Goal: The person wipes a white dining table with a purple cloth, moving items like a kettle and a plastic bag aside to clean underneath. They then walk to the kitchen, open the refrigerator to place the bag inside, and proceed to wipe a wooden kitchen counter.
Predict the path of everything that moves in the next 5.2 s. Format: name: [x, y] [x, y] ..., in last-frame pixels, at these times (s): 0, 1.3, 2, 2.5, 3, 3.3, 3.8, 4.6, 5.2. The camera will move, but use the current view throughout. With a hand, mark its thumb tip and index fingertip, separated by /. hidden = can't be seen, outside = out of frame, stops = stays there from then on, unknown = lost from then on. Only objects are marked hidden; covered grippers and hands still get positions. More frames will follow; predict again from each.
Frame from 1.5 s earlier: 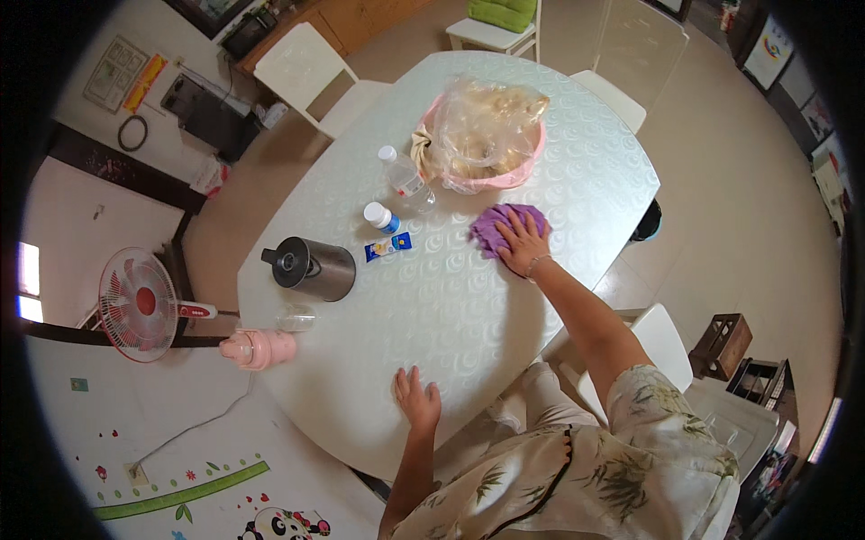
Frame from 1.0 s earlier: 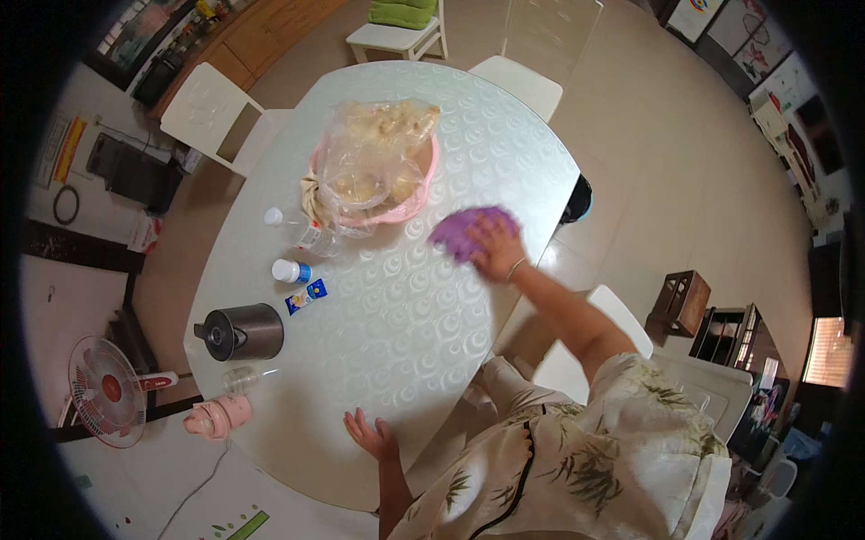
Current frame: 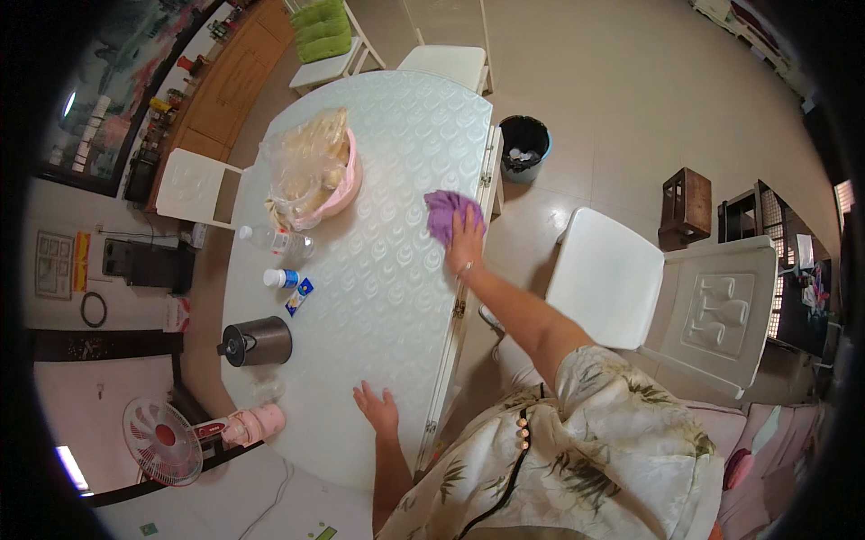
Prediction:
purple cloth: [450, 213] [461, 199] [506, 125] [500, 198] [477, 138] [459, 101] [410, 123] [431, 214] [410, 279]
left hand: [386, 392]/[362, 382] [383, 390]/[355, 384] [395, 399]/[364, 399] [397, 360]/[372, 351] [417, 339]/[392, 326] [422, 343]/[398, 333] [423, 341]/[399, 328] [423, 332]/[398, 319] [410, 424]/[389, 419]
right hand: [450, 240]/[457, 212] [454, 216]/[474, 201] [500, 138]/[503, 129] [504, 192]/[495, 188] [474, 157]/[485, 133] [459, 110]/[463, 91] [411, 140]/[402, 127] [440, 241]/[426, 219] [420, 305]/[402, 285]

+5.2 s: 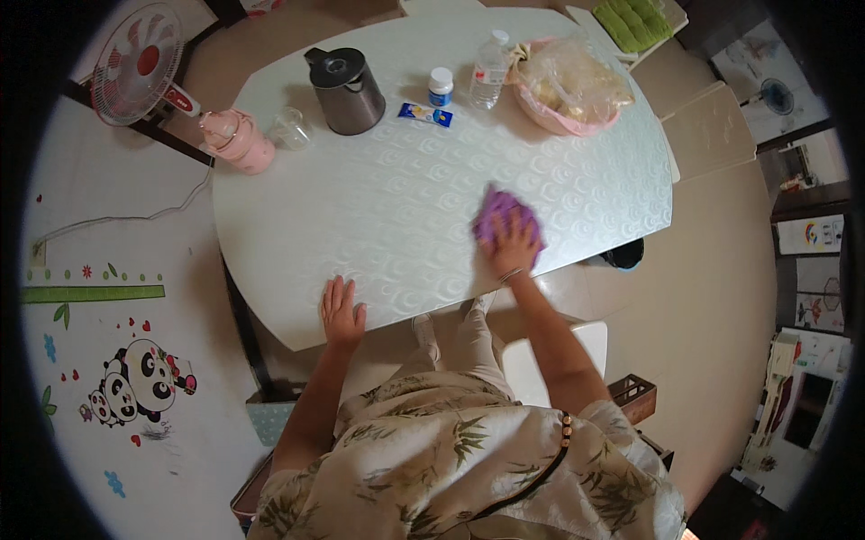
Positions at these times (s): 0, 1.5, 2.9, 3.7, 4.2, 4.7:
purple cloth: [506, 221] [342, 223] [317, 295] [271, 242] [276, 216] [302, 265]
left hand: [362, 304]/[353, 281] [377, 226]/[360, 202] [347, 326]/[341, 292] [294, 253]/[289, 225] [303, 241]/[304, 210] [293, 290]/[295, 257]
right hand: [486, 243]/[496, 216] [550, 275]/[554, 254] [462, 342]/[468, 325] [484, 378]/[491, 368] [385, 355]/[393, 343] [318, 301]/[326, 276]

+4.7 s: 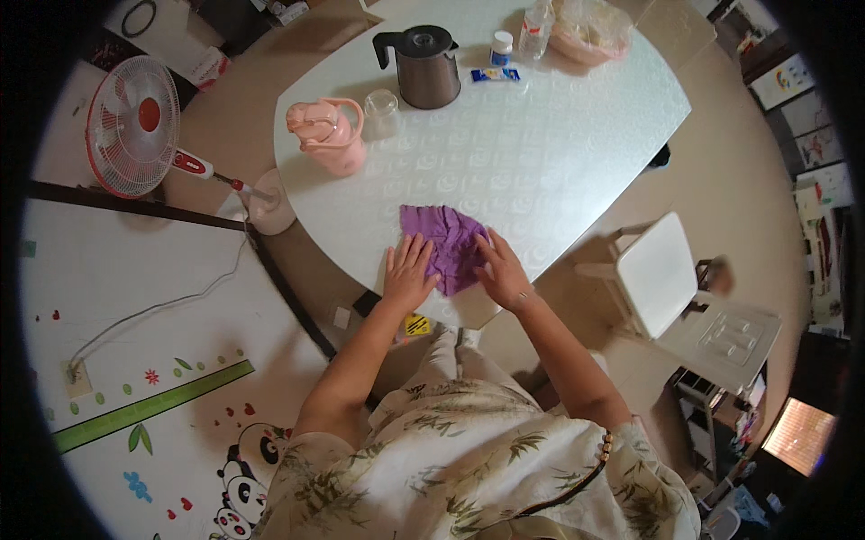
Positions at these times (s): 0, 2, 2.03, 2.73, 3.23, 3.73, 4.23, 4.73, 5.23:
purple cloth: [445, 243] [449, 250] [449, 250] [447, 252] [438, 246] [404, 225] [456, 284] [382, 250] [412, 251]
left hand: [437, 276]/[431, 240] [420, 285]/[427, 259] [419, 285]/[426, 258] [414, 288]/[425, 259] [403, 266]/[413, 240] [377, 251]/[378, 222] [422, 319]/[435, 285] [356, 281]/[357, 246] [383, 280]/[387, 244]
right hand: [480, 269]/[481, 240] [454, 285]/[462, 249] [453, 285]/[462, 250] [446, 284]/[459, 249] [437, 287]/[449, 252] [407, 266]/[409, 234] [472, 317]/[474, 297] [398, 285]/[394, 261] [428, 285]/[427, 260]

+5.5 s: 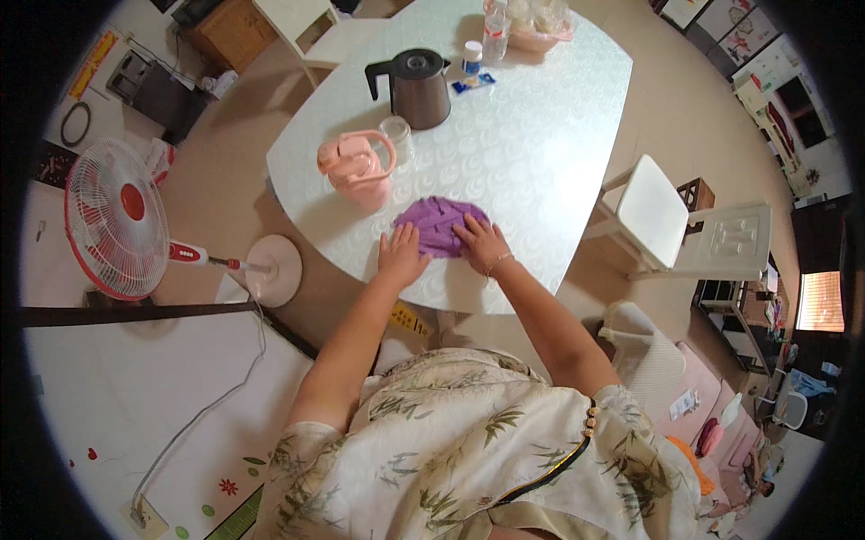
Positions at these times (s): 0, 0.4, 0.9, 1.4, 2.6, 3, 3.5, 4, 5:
purple cloth: [438, 224] [446, 234] [446, 205] [408, 246] [393, 215] [432, 210] [390, 237] [509, 276] [357, 183]
pink water bottle with handle: [357, 173] [357, 173] [357, 173] [357, 173] [398, 155] [438, 138] [450, 130] stops
left hand: [428, 257]/[414, 229] [443, 273]/[434, 238] [443, 244]/[438, 208] [389, 292]/[396, 252] [380, 233]/[390, 199] [421, 228]/[432, 192] [368, 267]/[377, 236] [484, 290]/[503, 269] [346, 213]/[348, 183]
right hand: [463, 254]/[457, 230] [467, 267]/[464, 238] [467, 230]/[463, 204] [416, 288]/[416, 257] [403, 250]/[406, 226] [444, 243]/[449, 221] [387, 279]/[398, 250] [502, 316]/[519, 295] [365, 210]/[369, 184]

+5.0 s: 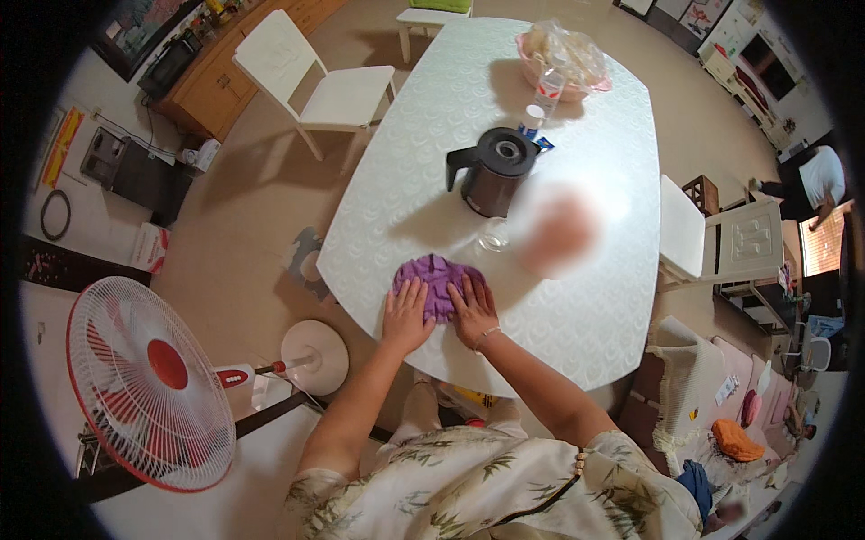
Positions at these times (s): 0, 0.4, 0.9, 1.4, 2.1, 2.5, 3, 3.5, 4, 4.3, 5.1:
purple cloth: [437, 283] [426, 255] [434, 210] [393, 184] [354, 266] [354, 237] [402, 336] [419, 307] [429, 288] [447, 315] [478, 352]
left hand: [433, 318]/[426, 285] [430, 285]/[425, 257] [441, 234]/[442, 205] [402, 189]/[395, 168] [382, 288]/[363, 267] [355, 243]/[338, 225] [411, 343]/[385, 334] [441, 317]/[422, 296] [444, 304]/[433, 276] [465, 341]/[455, 311] [459, 386]/[477, 360]
right hand: [454, 312]/[452, 283] [443, 295]/[447, 266] [478, 338]/[487, 301] [480, 347]/[489, 314] [488, 353]/[483, 324] [505, 370]/[506, 344] [521, 357]/[521, 331] [558, 373]/[561, 350] [529, 381]/[533, 357] [526, 379]/[529, 358] [494, 391]/[490, 366]

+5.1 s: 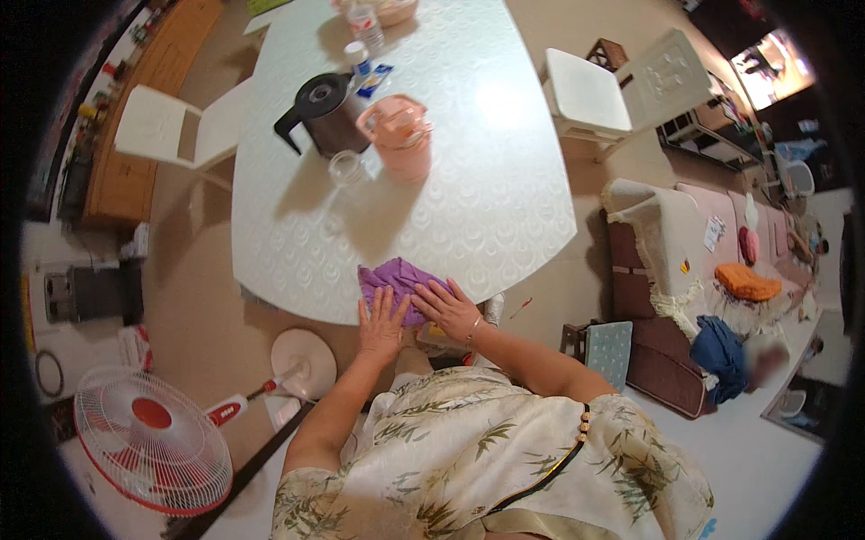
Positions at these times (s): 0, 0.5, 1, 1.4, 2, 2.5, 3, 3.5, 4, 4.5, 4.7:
purple cloth: [401, 288] [505, 244] [510, 233] [516, 217] [515, 134] [504, 160] [493, 92] [484, 39] [481, 29] outside outside
left hand: [403, 329]/[405, 296] [500, 293]/[510, 246] [519, 273]/[511, 233] [527, 245]/[520, 209] unknown
right hand: [435, 319]/[413, 296] [525, 272]/[517, 247] [531, 256]/[520, 233] [540, 258]/[529, 214] [539, 166]/[527, 131] [543, 166]/[516, 152] [521, 103]/[501, 84] [506, 49]/[492, 36] [504, 38]/[488, 25] [476, 0]/outside outside

